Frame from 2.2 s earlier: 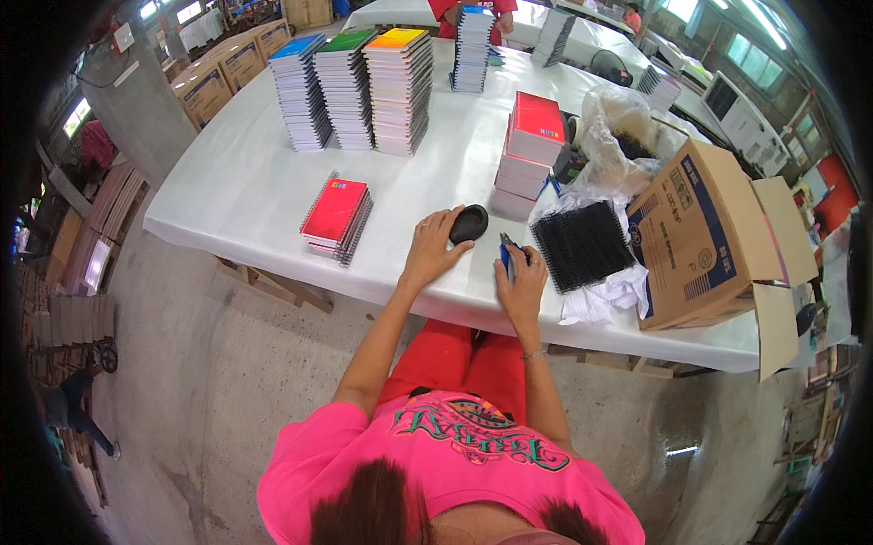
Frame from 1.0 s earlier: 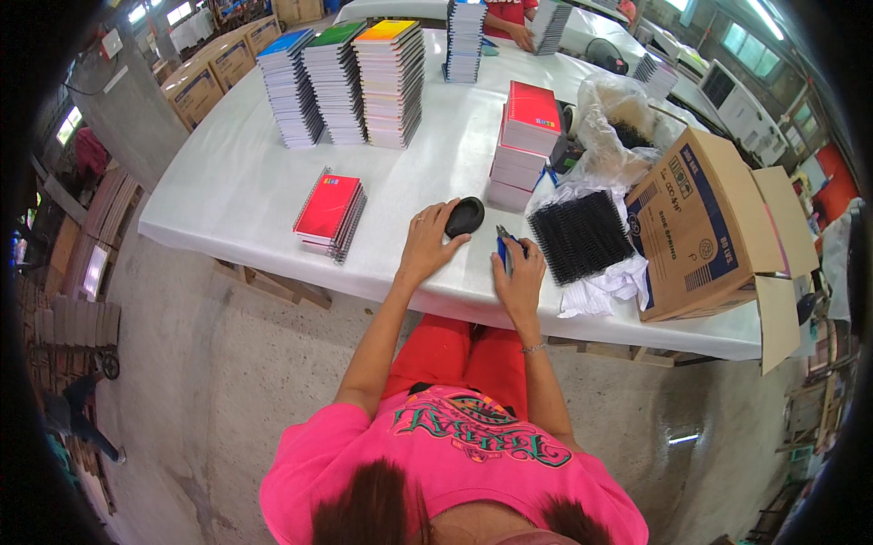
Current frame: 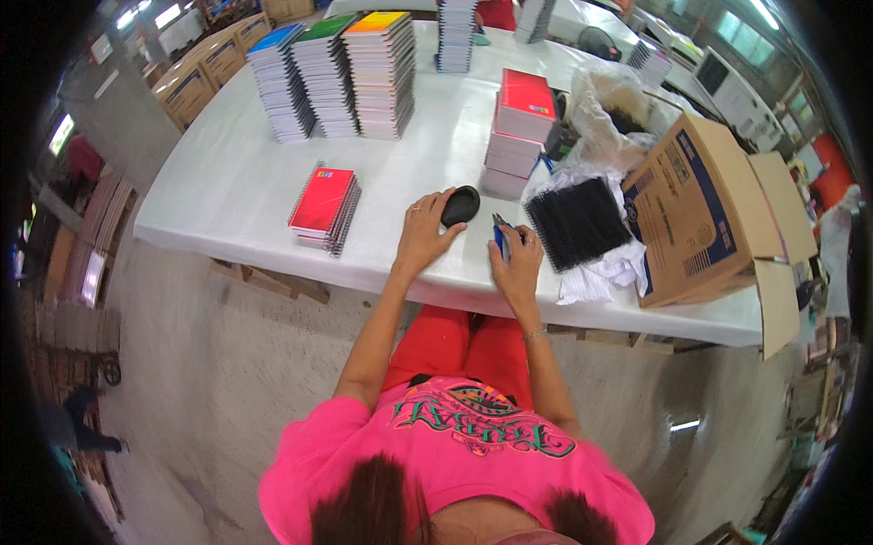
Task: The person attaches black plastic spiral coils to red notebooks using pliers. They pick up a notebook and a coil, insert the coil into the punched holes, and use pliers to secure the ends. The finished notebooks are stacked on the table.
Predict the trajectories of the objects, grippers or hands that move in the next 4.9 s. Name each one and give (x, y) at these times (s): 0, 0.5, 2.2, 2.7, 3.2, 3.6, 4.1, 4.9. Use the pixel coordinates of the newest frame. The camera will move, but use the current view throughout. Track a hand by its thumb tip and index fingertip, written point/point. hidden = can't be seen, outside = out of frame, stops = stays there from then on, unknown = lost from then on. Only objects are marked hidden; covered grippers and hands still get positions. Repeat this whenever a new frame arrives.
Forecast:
black oval rubber pad: (461, 206) (473, 208) (482, 204) stops
red notebook: (527, 93) (527, 93) (445, 246) stops
left hand: (462, 228)/(451, 189) (472, 232)/(463, 192) (442, 249)/(449, 236) (489, 264)/(460, 239) (488, 258)/(464, 239) (487, 261)/(466, 240) (484, 258)/(468, 241) (481, 253)/(469, 238)
right hand: (495, 244)/(506, 227) (567, 115)/(565, 116) (615, 229)/(621, 225) (623, 219)/(626, 211) (509, 257)/(508, 246) (500, 255)/(499, 242) (501, 255)/(499, 242) (492, 251)/(495, 247)

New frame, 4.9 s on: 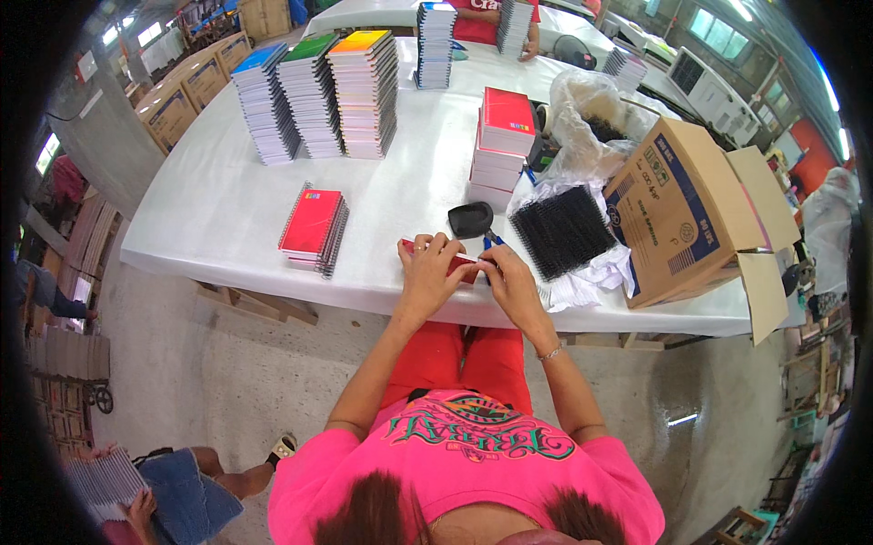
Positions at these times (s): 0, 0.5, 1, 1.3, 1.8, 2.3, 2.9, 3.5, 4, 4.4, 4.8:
black oval rubber pad: (471, 219) (471, 219) (471, 219) (468, 220) (458, 237) (473, 238) (475, 256) (480, 239) (461, 237) (472, 232) (447, 232)
red notebook: (441, 260) (442, 261) (439, 262) (419, 257) (413, 258) (420, 262) (425, 261) (424, 259) (430, 264) (437, 260) (438, 261)
black spiral coil: (518, 274) (516, 273) (505, 275) (485, 275) (476, 285) (470, 281) (473, 284) (461, 269) (452, 266) (452, 257) (449, 256)
left hand: (471, 268)/(459, 253) (457, 261)/(440, 235) (446, 265)/(421, 242) (424, 261)/(399, 236) (424, 263)/(396, 236) (432, 267)/(404, 236) (437, 269)/(408, 236) (438, 268)/(400, 214) (441, 270)/(409, 217) (447, 269)/(418, 216) (447, 269)/(420, 219)
right hand: (483, 264)/(485, 261) (479, 261)/(481, 258) (477, 241)/(479, 241) (457, 238)/(471, 213) (450, 256)/(467, 243) (467, 252)/(481, 244) (488, 260)/(492, 260) (475, 256)/(485, 252) (465, 240)/(474, 243) (464, 238)/(479, 229) (452, 234)/(465, 234)

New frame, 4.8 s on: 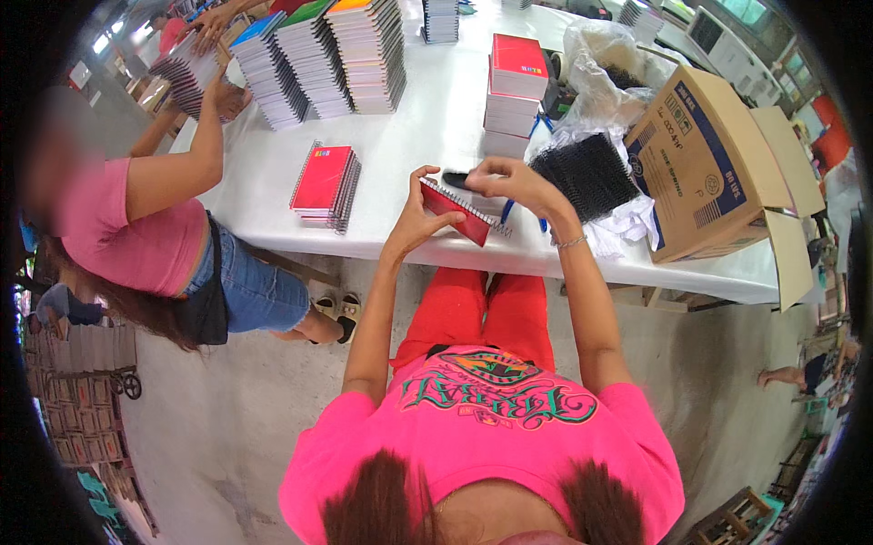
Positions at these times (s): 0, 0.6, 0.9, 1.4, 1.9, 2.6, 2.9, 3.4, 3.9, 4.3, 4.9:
blue-handled pliers: (510, 206) (520, 194) (521, 212) (481, 221) (416, 244) (437, 243) (503, 220) (523, 201) (523, 197) (527, 203) (527, 203)
red notebook: (454, 211) (428, 200) (443, 203) (442, 205) (443, 202) (445, 203) (427, 197) (316, 165) (319, 177) stops
red notebook: (518, 54) (518, 54) (518, 54) (518, 54) (518, 54) (518, 54) (518, 54) (518, 54) (518, 54) (518, 54) (540, 49)
black spiral coil: (465, 206) (426, 189) (441, 191) (440, 193) (439, 194) (440, 195) (422, 176) (293, 160) (299, 171) stops
left hand: (464, 219)/(434, 169) (405, 202)/(392, 190) (419, 206)/(415, 199) (415, 209)/(413, 198) (413, 214)/(415, 198) (412, 222)/(419, 203) (394, 208)/(388, 191) (293, 172)/(288, 174) (294, 190)/(294, 194) (293, 193)/(285, 197) (414, 198)/(410, 193)
right hand: (467, 182)/(481, 183) (489, 206)/(509, 190) (513, 221)/(525, 194) (479, 225)/(489, 189) (427, 261)/(425, 218) (446, 238)/(423, 234) (496, 226)/(493, 199) (519, 214)/(523, 190) (521, 201)/(529, 178) (544, 65)/(553, 69) (550, 63)/(559, 62)

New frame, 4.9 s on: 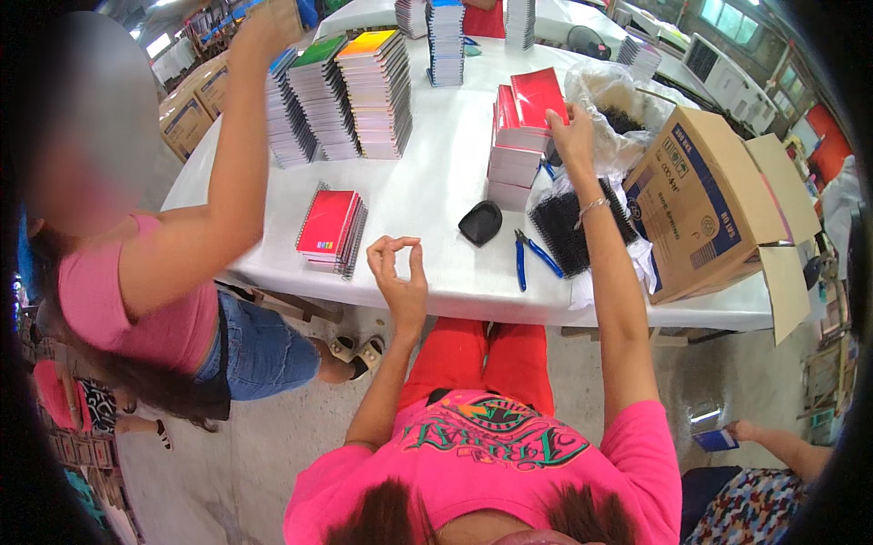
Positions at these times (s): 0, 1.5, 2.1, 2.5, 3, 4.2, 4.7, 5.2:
red notebook: (539, 98) (449, 261) stops
black spiral coil: hidden hidden hidden hidden (545, 255) (522, 274) (521, 279) (527, 274)
left hand: (417, 248)/(413, 244) (478, 272)/(455, 251) (490, 271)/(454, 258) (486, 266)/(459, 259) (486, 269)/(468, 259) (484, 275)/(474, 261) (481, 269)/(479, 253) (480, 266)/(481, 247)
right hand: (548, 110)/(557, 109) (599, 245)/(606, 236) (606, 240)/(611, 236) (622, 224)/(622, 218) (524, 253)/(522, 237) (496, 272)/(489, 262) (493, 268)/(494, 257) (492, 262)/(491, 254)

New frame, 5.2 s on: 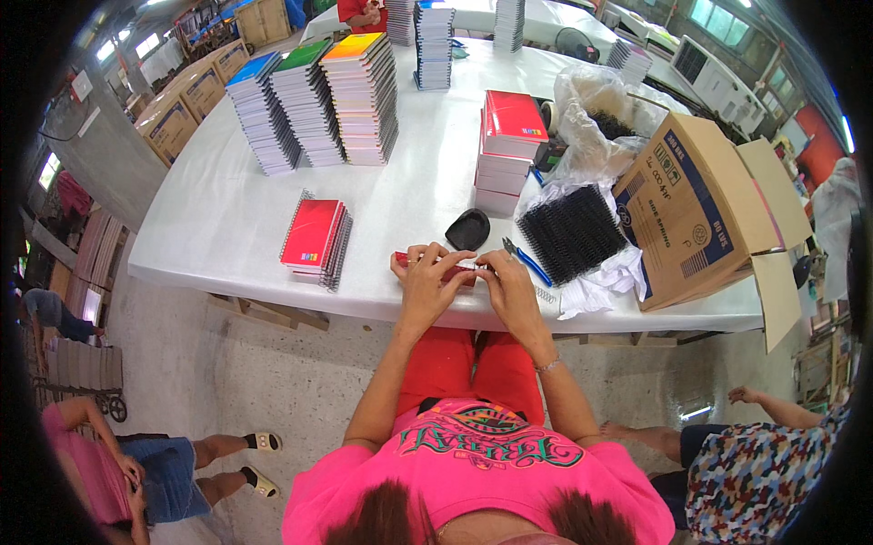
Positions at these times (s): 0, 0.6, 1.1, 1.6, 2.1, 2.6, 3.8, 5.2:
black oval rubber pad: (468, 230) (468, 230) (468, 230) (468, 230) (468, 230) (468, 230) (469, 230) (465, 257)
red notebook: (436, 268) (437, 269) (436, 270) (437, 268) (438, 269) (439, 270) (411, 271) (421, 275)
black spiral coil: (518, 283) (517, 282) (511, 277) (507, 272) (503, 268) (504, 275) (473, 291) (468, 291)
left hand: (471, 275)/(471, 255) (465, 273)/(470, 249) (461, 274)/(467, 249) (462, 273)/(468, 250) (454, 271)/(453, 241) (443, 272)/(423, 252) (409, 274)/(390, 253) (421, 278)/(404, 254)
right hand: (482, 271)/(482, 263) (476, 267)/(478, 258) (472, 264)/(475, 254) (466, 267)/(470, 257) (465, 265)/(469, 259) (460, 268)/(463, 266) (457, 262)/(474, 229) (465, 274)/(457, 263)

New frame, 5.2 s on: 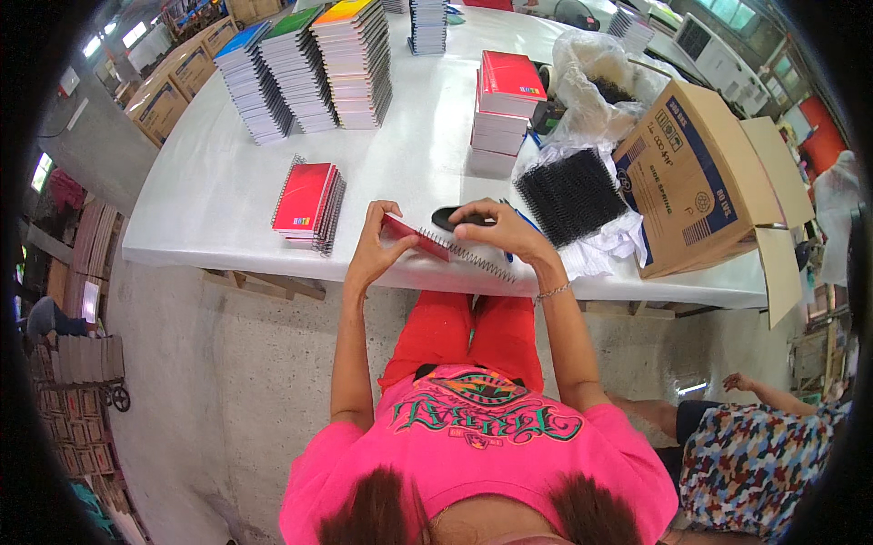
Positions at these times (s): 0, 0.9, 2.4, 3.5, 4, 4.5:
black oval rubber pad: (461, 218) (469, 209) (443, 202) (450, 200) stops
blue-handled pliers: (511, 232) (511, 232) (511, 232) (511, 224) (518, 223) (410, 265)
red notebook: (416, 237) (424, 234) (437, 232) (433, 225) (436, 229) (443, 224)
black spiral coil: (464, 253) (457, 247) (453, 225) (444, 213) stops
left hand: (416, 240)/(399, 216) (427, 239)/(403, 195) (433, 224)/(419, 188) (412, 223)/(405, 210) (411, 226)/(407, 223) (409, 227)/(411, 216)
right hand: (461, 235)/(453, 224) (458, 233)/(464, 221) (447, 206)/(452, 206) (491, 235)/(522, 211) (502, 235)/(535, 203) (420, 280)/(430, 232)

